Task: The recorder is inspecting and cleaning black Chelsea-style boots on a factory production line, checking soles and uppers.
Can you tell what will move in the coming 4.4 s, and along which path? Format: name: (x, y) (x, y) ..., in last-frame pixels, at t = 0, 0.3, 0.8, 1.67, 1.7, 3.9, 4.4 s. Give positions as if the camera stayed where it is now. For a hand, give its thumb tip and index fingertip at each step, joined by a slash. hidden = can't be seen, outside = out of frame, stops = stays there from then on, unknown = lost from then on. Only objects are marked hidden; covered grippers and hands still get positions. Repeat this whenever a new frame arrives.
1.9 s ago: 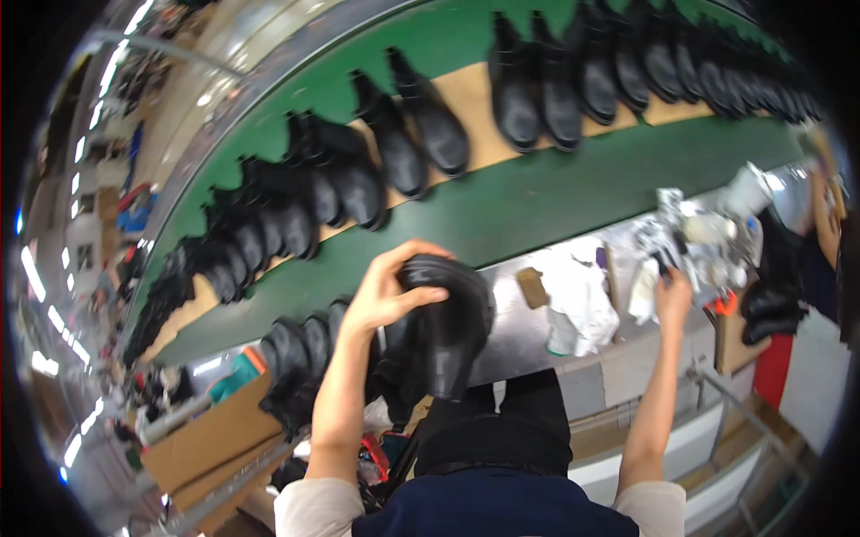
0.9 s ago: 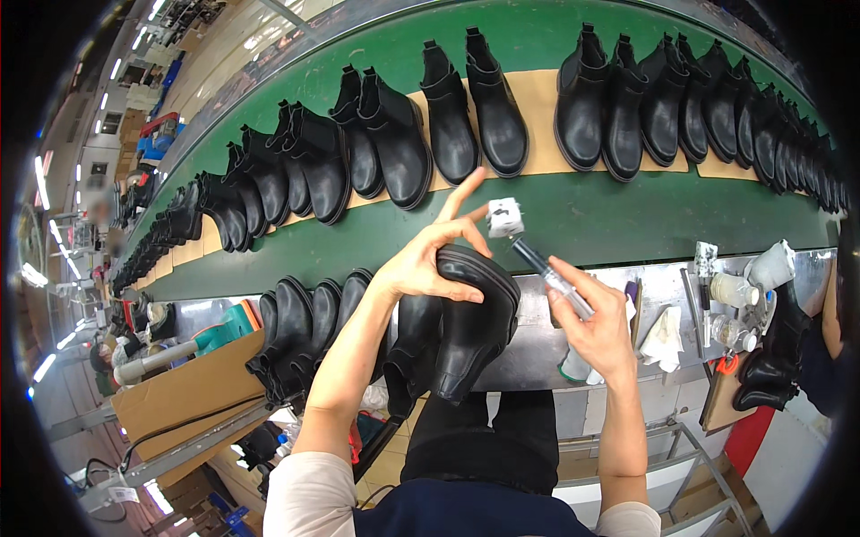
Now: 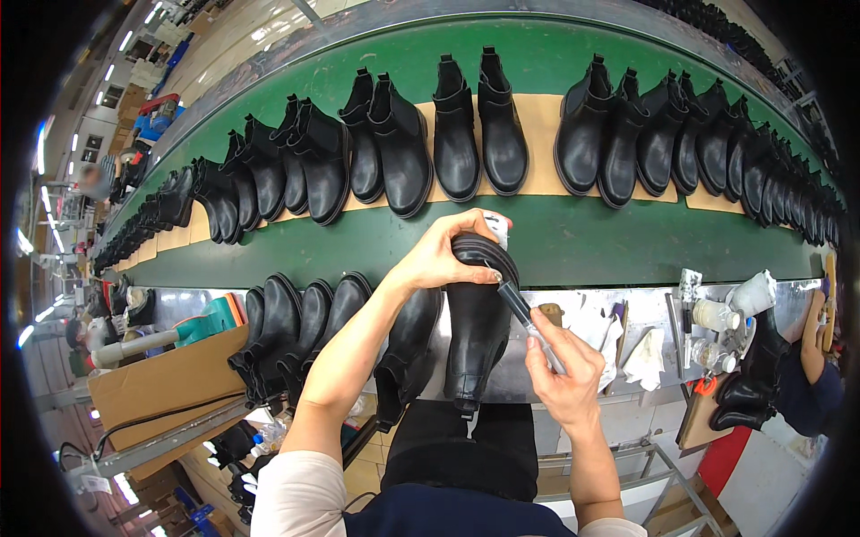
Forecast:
needle-tip applicator syringe: (528, 322) (529, 320) (530, 320) (530, 318) (529, 318) (531, 312) (561, 302)
right hand: (535, 344)/(539, 311) (534, 339)/(537, 310) (535, 336)/(537, 308) (536, 335)/(539, 307) (536, 335)/(539, 307) (544, 330)/(543, 304) (573, 330)/(573, 303)

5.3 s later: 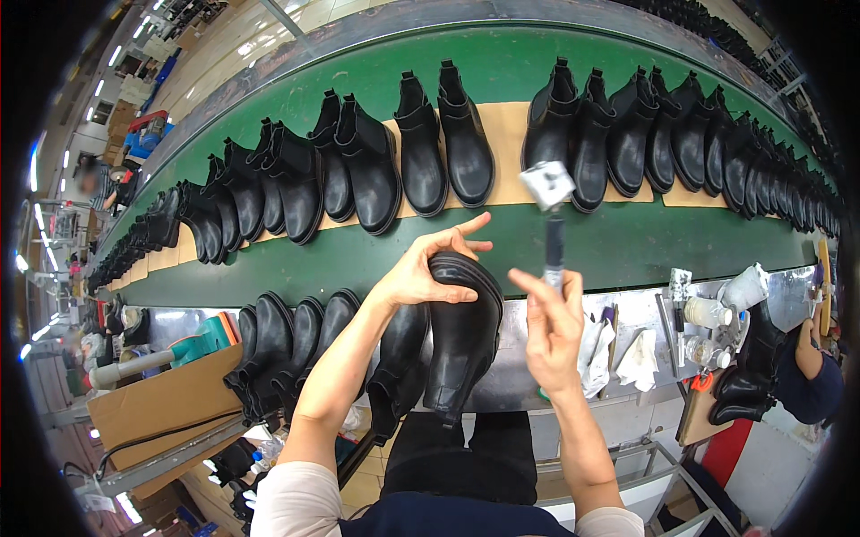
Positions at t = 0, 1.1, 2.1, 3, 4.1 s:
black Chelsea boot: (462, 333) (441, 351) (444, 343) (444, 343) (433, 338)
black Chelsea boot: (398, 368) (398, 368) (398, 368) (398, 368) (387, 336)
needle-tip applicator syringe: (554, 258) (661, 330) (661, 330) hidden hidden
small stained white foam block: (547, 184) (657, 290) (657, 290) hidden hidden
white cleaning cloth: (595, 346) (595, 346) (570, 359) (644, 324) (644, 324)
left hand: (474, 301)/(468, 269) (453, 296)/(438, 248) (404, 370)/(386, 355) (393, 385)/(371, 369) (412, 373)/(404, 372)
right hand: (528, 301)/(516, 276) (646, 359)/(655, 340) (573, 366)/(586, 351) (591, 372)/(611, 342) (495, 340)/(496, 311)

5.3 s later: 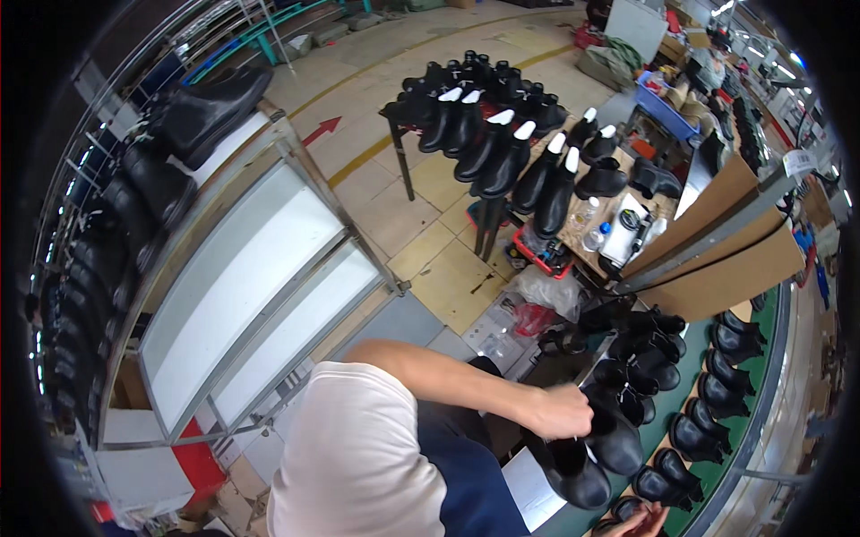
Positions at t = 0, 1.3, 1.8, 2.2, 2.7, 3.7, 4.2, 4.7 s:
black Chelsea boot: (740, 353) (740, 353) (740, 353) (747, 362) (721, 307) (604, 497) (572, 487) (606, 472)
black Chelsea boot: (746, 336) (746, 336) (746, 336) (756, 342) (737, 301) (571, 515) (540, 500) (585, 503)
left hand: (564, 433)/(562, 428) (411, 274)/(425, 254) (634, 369)/(656, 364) (736, 350)/(740, 341) (738, 322)/(746, 316) (574, 488)/(574, 491) (629, 462)/(590, 469) (624, 465)/(594, 478)
right hand: (642, 513)/(663, 510) (549, 433)/(554, 442) (530, 499)/(540, 509) (478, 468)/(497, 490) (481, 467)/(498, 490) (552, 519)/(554, 513) (531, 511)/(526, 495) outside/(564, 514)

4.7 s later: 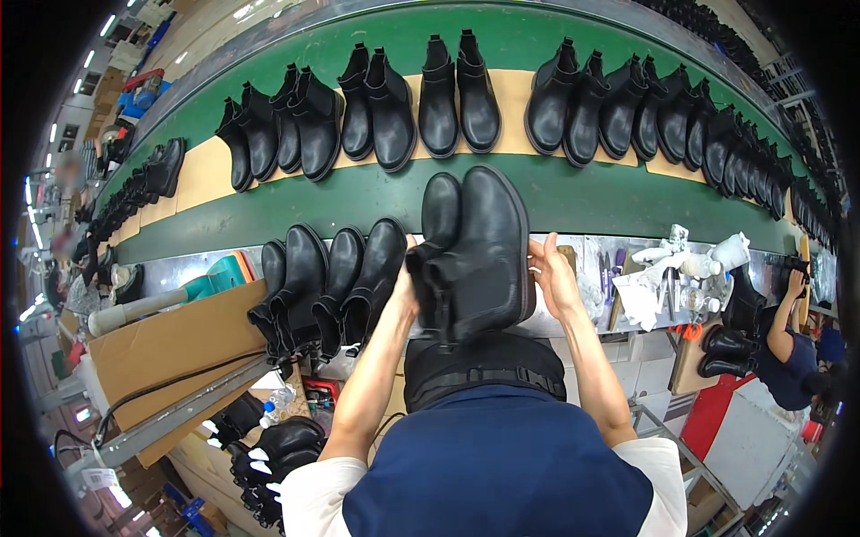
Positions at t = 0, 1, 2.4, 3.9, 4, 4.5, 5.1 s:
black Chelsea boot: (437, 242) (417, 258) (465, 187) (450, 232) (451, 225) (463, 232) (470, 248)
black Chelsea boot: (486, 255) (535, 245) (518, 184) (531, 274) stops
white cleaning cloth: (642, 291) (642, 291) (642, 291) (657, 328) (658, 385) (677, 301) (696, 317)
left hand: (414, 236)/(453, 244) (489, 265)/(473, 243) (429, 201)/(460, 209) (413, 232)/(456, 252) (414, 225)/(454, 242) (434, 231)/(444, 218) (419, 248)/(429, 233)
right hand: (550, 238)/(515, 244) (549, 228)/(537, 225) (546, 200)/(525, 210) (674, 351)/(679, 341) (680, 372)/(683, 361) (700, 306)/(698, 295) (722, 300)/(729, 285)

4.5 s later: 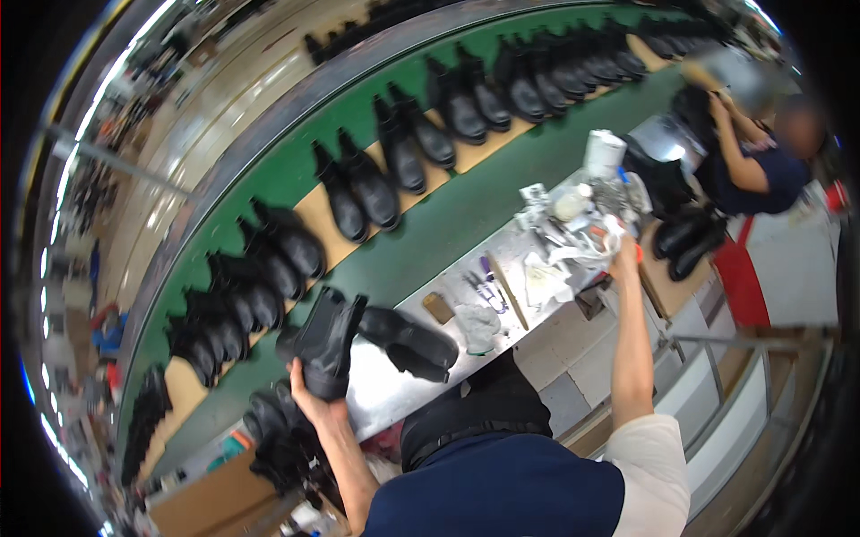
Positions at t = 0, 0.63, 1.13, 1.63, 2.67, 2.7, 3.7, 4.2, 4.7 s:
black Chelsea boot: (327, 342) (334, 353) (371, 413) stops
white cleaning cloth: (591, 246) (612, 251) (392, 439) (375, 450) (382, 450) stops
left hand: (297, 357)/(305, 342) (295, 373)/(305, 357) (351, 400)/(361, 390) (352, 398)/(368, 397) (352, 398)/(366, 396) (351, 398)/(365, 396) (356, 397)/(367, 397) stops
right hand: (620, 229)/(613, 220) (631, 205)/(631, 185) (383, 428)/(378, 416) (378, 426)/(381, 416) (387, 427)/(386, 418) (389, 427)/(387, 419) (390, 423)/(386, 418) (392, 422)/(389, 422) (391, 425)/(390, 424)

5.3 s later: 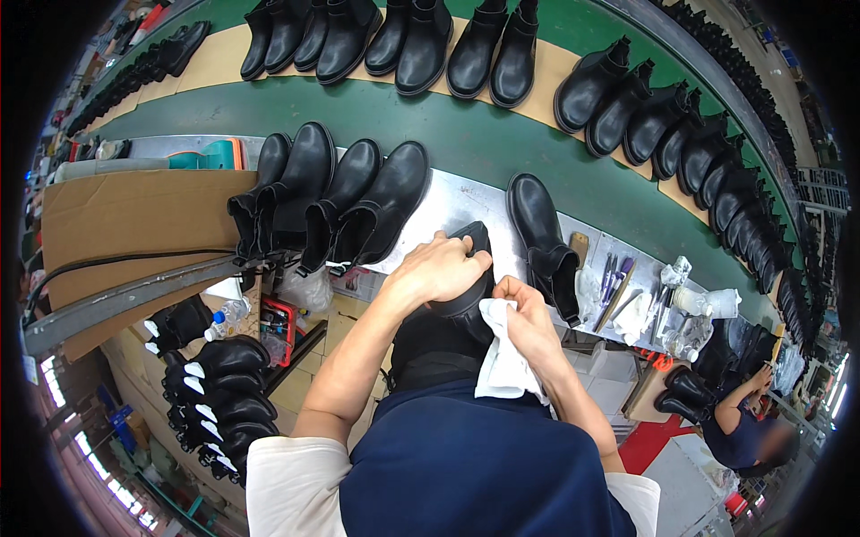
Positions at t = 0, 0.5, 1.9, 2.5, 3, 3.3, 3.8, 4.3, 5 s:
white cleaning cloth: (505, 354) (520, 339) (630, 356) (612, 347) (515, 349) (514, 353) (514, 356) (508, 360) (508, 361)
left hand: (477, 259)/(466, 256) (479, 259)/(466, 259) (439, 260)/(436, 249) (458, 257)/(445, 243) (463, 264)/(457, 255) (465, 264)/(453, 245) stops
right hand: (484, 314)/(493, 311) (498, 288)/(501, 295) (630, 366)/(648, 352) (619, 324)/(628, 287) (484, 317)/(486, 306) (487, 320)/(487, 306) (485, 323)/(491, 311) stops

